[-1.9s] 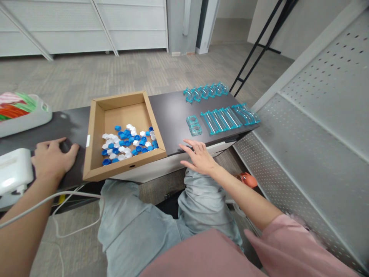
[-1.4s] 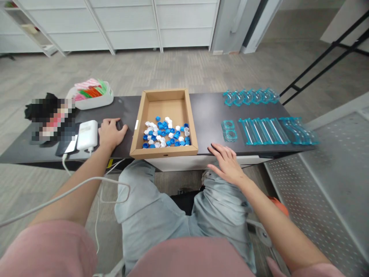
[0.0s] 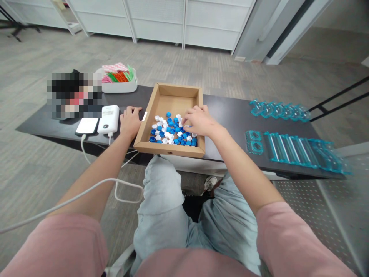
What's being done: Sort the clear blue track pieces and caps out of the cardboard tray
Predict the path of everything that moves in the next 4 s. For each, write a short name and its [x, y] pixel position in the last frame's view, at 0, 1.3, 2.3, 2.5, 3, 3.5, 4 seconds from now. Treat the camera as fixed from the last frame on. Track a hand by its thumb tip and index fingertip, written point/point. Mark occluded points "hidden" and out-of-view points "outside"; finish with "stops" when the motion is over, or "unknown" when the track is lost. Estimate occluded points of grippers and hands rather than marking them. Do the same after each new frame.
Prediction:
white hexagonal cap: hidden [177, 122] [177, 122] [177, 122] [178, 121] [178, 118] [212, 108]
right hand: [185, 128]/[183, 126] [209, 108]/[207, 101] [208, 109]/[206, 100] [207, 104]/[206, 97] [180, 124]/[176, 124] [181, 121]/[175, 119] [207, 109]/[211, 107]

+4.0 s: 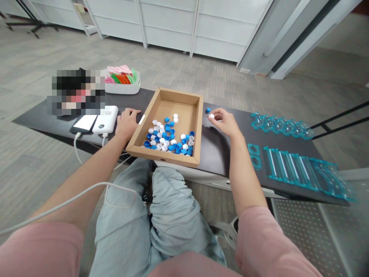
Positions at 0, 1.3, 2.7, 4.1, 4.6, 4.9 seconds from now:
white hexagonal cap: [212, 116] [205, 130] stops
white hexagonal cap: [176, 120] [204, 103] [210, 128] hidden [208, 128] [208, 128]
white hexagonal cap: hidden hidden hidden [177, 133] [215, 114] [213, 127]
right hand: [207, 118]/[211, 115] [198, 107]/[196, 104] [207, 127]/[209, 125] [178, 131]/[178, 133] [211, 111]/[215, 115] [210, 124]/[216, 127]

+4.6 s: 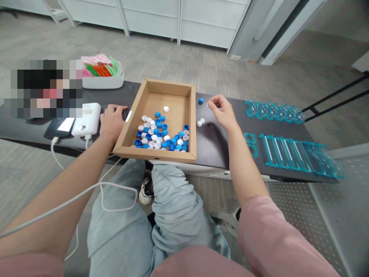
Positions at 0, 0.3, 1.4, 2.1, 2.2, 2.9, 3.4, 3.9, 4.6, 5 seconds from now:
white hexagonal cap: [209, 104] [207, 118] [204, 125] stops
white hexagonal cap: [166, 109] [166, 109] [166, 109] [166, 109] [166, 109] [167, 105] [216, 112] [207, 120] stops
right hand: [204, 102]/[209, 105] [203, 115]/[210, 118] [201, 127]/[206, 126] [204, 124]/[209, 121] [206, 123]/[210, 120] [169, 106]/[164, 105] [213, 114]/[214, 114] [209, 118]/[210, 118] [207, 120]/[207, 120] [207, 119]/[206, 119]

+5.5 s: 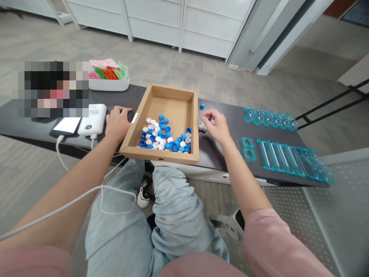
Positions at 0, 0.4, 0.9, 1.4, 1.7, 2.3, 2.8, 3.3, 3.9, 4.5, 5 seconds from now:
blue hexagonal cap: [168, 129] [168, 127] [175, 113] [211, 104] [209, 105] stops
blue hexagonal cap: [166, 121] [166, 121] [166, 121] [166, 121] [166, 121] [166, 121] [166, 121] [166, 121] [174, 110] [219, 99] [210, 107]
right hand: [201, 117]/[201, 118] [169, 127]/[169, 128] [173, 117]/[173, 112] [208, 107]/[210, 103] [207, 109]/[207, 106] [205, 109]/[206, 106] [208, 102]/[208, 100] [170, 125]/[164, 127] [172, 115]/[172, 110] [214, 99]/[215, 97] [210, 110]/[209, 102]

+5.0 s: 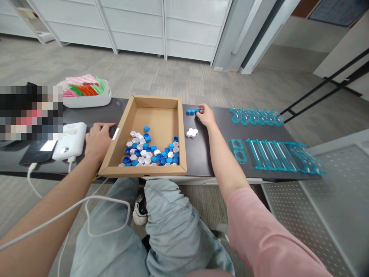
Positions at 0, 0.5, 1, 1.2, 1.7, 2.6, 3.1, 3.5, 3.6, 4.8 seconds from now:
right hand: [197, 115]/[196, 107] [196, 115]/[195, 107] [195, 115]/[194, 108] [195, 115]/[194, 108] [195, 115]/[195, 108] [195, 115]/[195, 108] [195, 115]/[194, 108] [195, 109]/[196, 104] [194, 105]/[195, 101] [148, 137]/[147, 131]

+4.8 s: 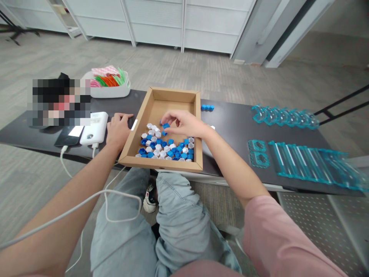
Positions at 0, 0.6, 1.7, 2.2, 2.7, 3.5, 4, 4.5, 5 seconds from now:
blue hexagonal cap: [166, 126] [219, 95] [217, 108] stops
white hexagonal cap: [172, 146] [172, 146] [172, 146] [172, 146] [172, 146] [171, 145] [181, 118] [216, 120] [216, 133]
right hand: [165, 131]/[164, 124] [216, 94]/[217, 89] [216, 111]/[217, 107] [214, 111]/[217, 106] [214, 103]/[216, 97] [170, 150]/[166, 142] [183, 124]/[179, 117] [214, 121]/[218, 117] [214, 136]/[217, 132]

